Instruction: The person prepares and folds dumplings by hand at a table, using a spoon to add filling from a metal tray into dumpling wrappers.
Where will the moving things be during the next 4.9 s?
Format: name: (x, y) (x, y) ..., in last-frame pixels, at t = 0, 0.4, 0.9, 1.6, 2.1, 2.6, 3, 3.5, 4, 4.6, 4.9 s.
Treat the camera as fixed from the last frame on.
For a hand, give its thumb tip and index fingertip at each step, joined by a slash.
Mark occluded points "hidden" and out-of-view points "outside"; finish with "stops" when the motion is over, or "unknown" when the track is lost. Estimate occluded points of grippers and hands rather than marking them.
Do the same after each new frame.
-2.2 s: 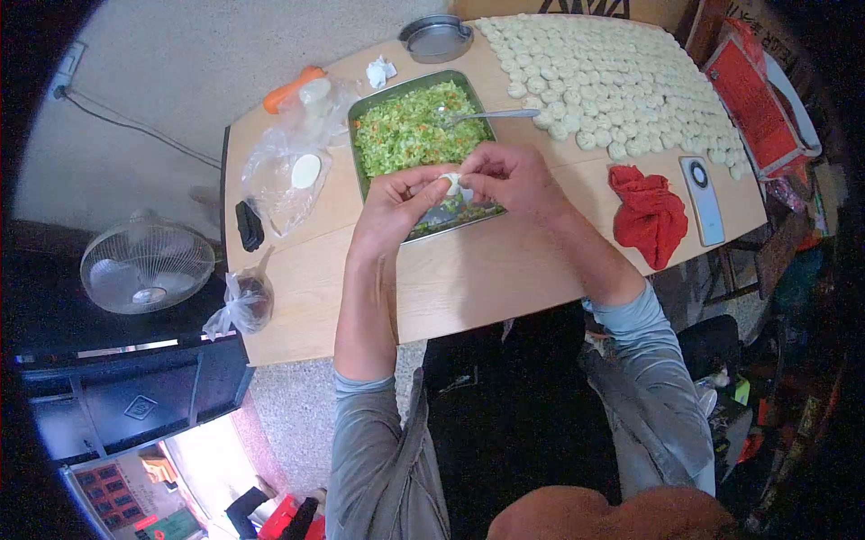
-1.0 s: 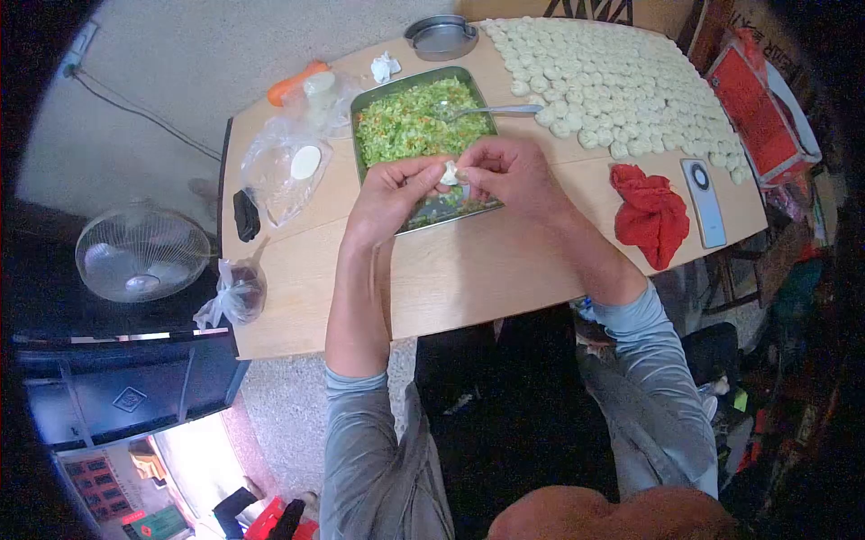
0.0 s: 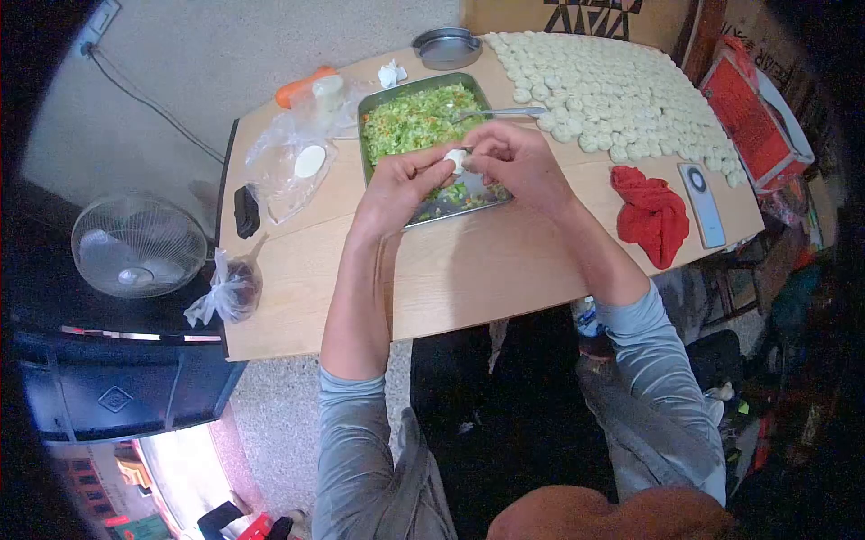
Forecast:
white pleated dumpling: (456, 161) (458, 168) (454, 135) (469, 141) (460, 141) (464, 143) (467, 144) (475, 146) (469, 153) stops
left hand: (453, 168)/(458, 149) (454, 176)/(463, 158) (448, 146)/(449, 114) (463, 159)/(466, 122) (466, 156)/(453, 127) (474, 161)/(457, 122) (469, 161)/(464, 126) (475, 162)/(478, 125) (468, 168)/(471, 131) stops
right hand: (468, 160)/(467, 153) (466, 168)/(470, 150) (479, 133)/(472, 134) (474, 142)/(464, 138) (487, 129)/(463, 140) (476, 144)/(459, 143) (477, 144)/(464, 145) (479, 148)/(466, 145) (470, 152)/(460, 153) stops

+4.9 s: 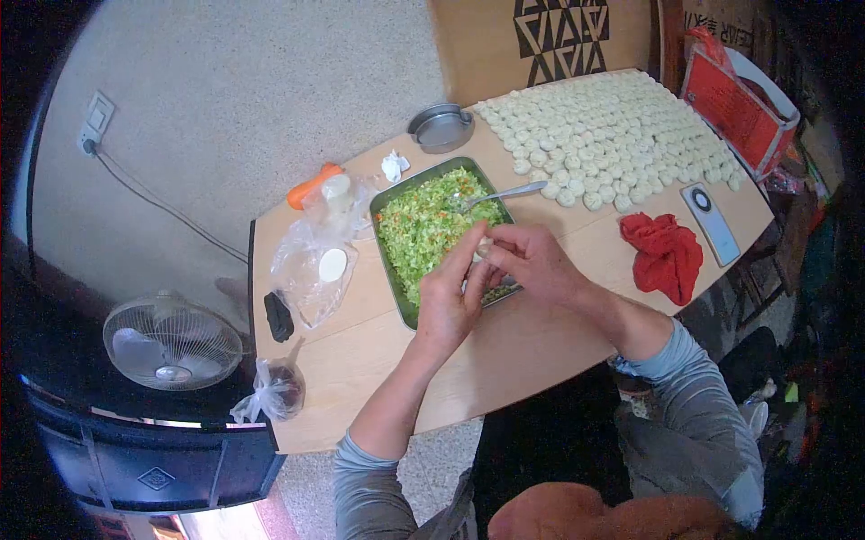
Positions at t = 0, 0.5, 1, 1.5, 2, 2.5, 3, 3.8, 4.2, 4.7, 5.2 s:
white pleated dumpling: (482, 248) (483, 249) (481, 250) (480, 256) (482, 254) (475, 253) (478, 252) (482, 247) (542, 183) (755, 183) (746, 182)
left hand: (487, 264)/(480, 226) (486, 265)/(480, 226) (485, 266)/(478, 232) (491, 269)/(480, 230) (490, 265)/(479, 230) (487, 265)/(469, 226) (486, 265)/(471, 228) (486, 265)/(472, 227) (368, 235)/(362, 217) (354, 231)/(352, 222) (363, 230)/(361, 225)
right hand: (484, 249)/(476, 250) (484, 252)/(474, 248) (487, 252)/(479, 256) (486, 256)/(477, 260) (487, 257)/(480, 259) (484, 256)/(472, 248) (486, 252)/(478, 249) (486, 250)/(480, 249) (551, 186)/(540, 180) (754, 180)/(751, 183) (745, 175)/(744, 181)

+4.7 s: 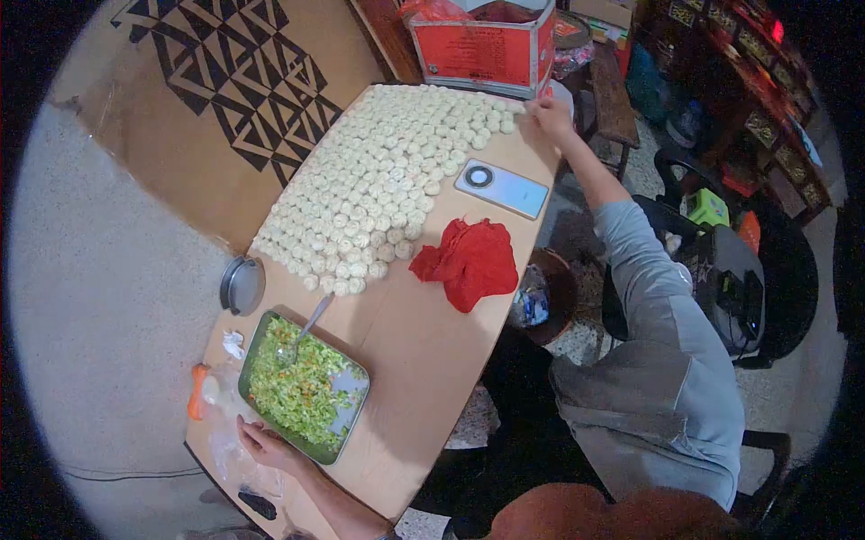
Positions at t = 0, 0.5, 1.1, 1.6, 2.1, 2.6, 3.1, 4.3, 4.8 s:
white pleated dumpling: (528, 107) (520, 109) (517, 110) (521, 103) (504, 100) (501, 98) (510, 108) (509, 112) (505, 114)
left hand: (243, 426)/(238, 417) (248, 420)/(246, 413) (251, 419)/(252, 411) (253, 419)/(254, 411) stops
right hand: (526, 105)/(526, 109) (516, 106)/(519, 112) (507, 105)/(509, 105) (518, 98)/(517, 99) (497, 90)/(498, 94) (496, 91)/(496, 91) (513, 96)/(512, 92) stops

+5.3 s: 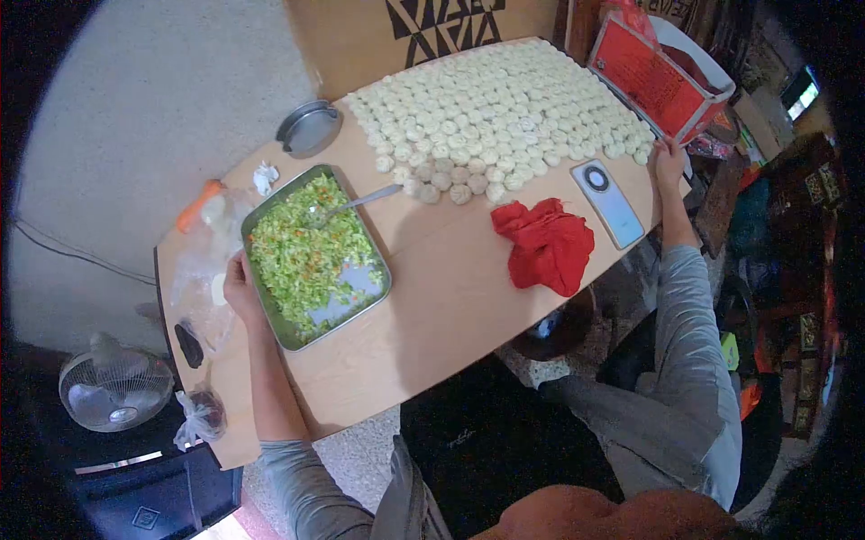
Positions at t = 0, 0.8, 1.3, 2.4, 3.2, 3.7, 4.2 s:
white pleated dumpling: (459, 194) (459, 194) (459, 194) (459, 194) (459, 194) (468, 203) (416, 156)
right hand: (661, 142)/(661, 135) (417, 196)/(405, 166) (372, 209)/(367, 178) (520, 239)/(535, 221) (494, 209)/(512, 197) (488, 206)/(503, 191) (454, 158)/(461, 136)

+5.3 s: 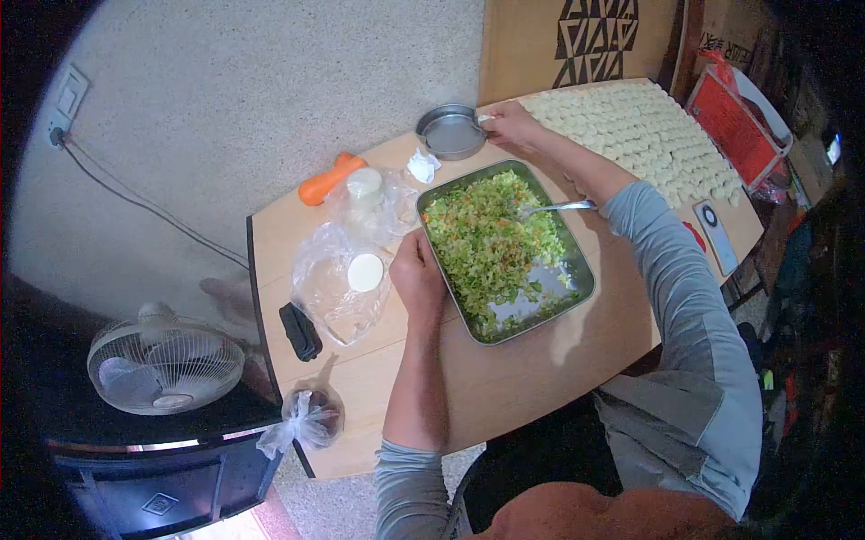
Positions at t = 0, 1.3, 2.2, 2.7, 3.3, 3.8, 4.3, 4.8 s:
right hand: (478, 123)/(478, 124) (494, 112)/(495, 102) (594, 126)/(565, 106) unknown

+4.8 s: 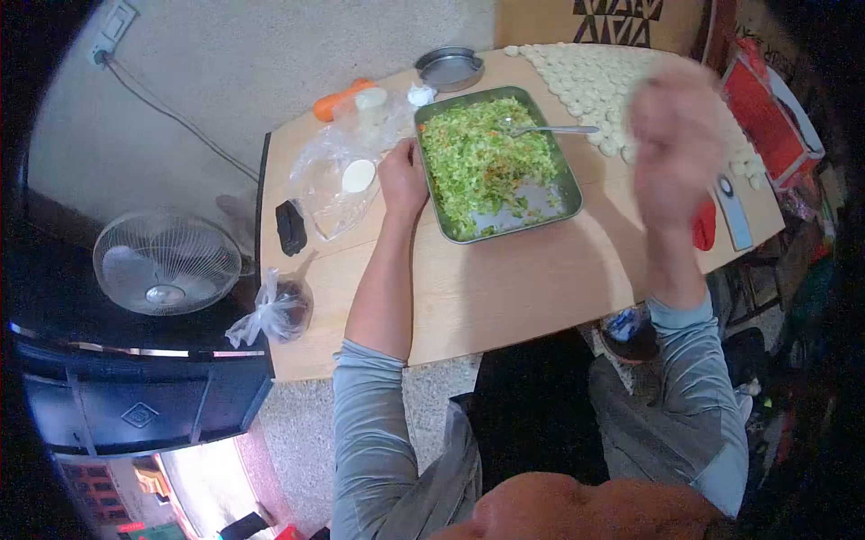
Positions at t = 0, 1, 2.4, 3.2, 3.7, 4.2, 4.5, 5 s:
left hand: (419, 145)/(419, 144) (446, 135)/(450, 121) (516, 150)/(509, 137) (518, 153)/(507, 134) (519, 159)/(516, 136) (513, 152)/(510, 138) (511, 149)/(507, 137) (516, 157)/(513, 143)
right hand: (667, 94)/(641, 84) (537, 141)/(536, 140) (528, 149)/(521, 143) (530, 153)/(529, 152) (530, 164)/(535, 159) (533, 161)/(532, 153) (529, 158)/(532, 147) (530, 160)/(534, 154)

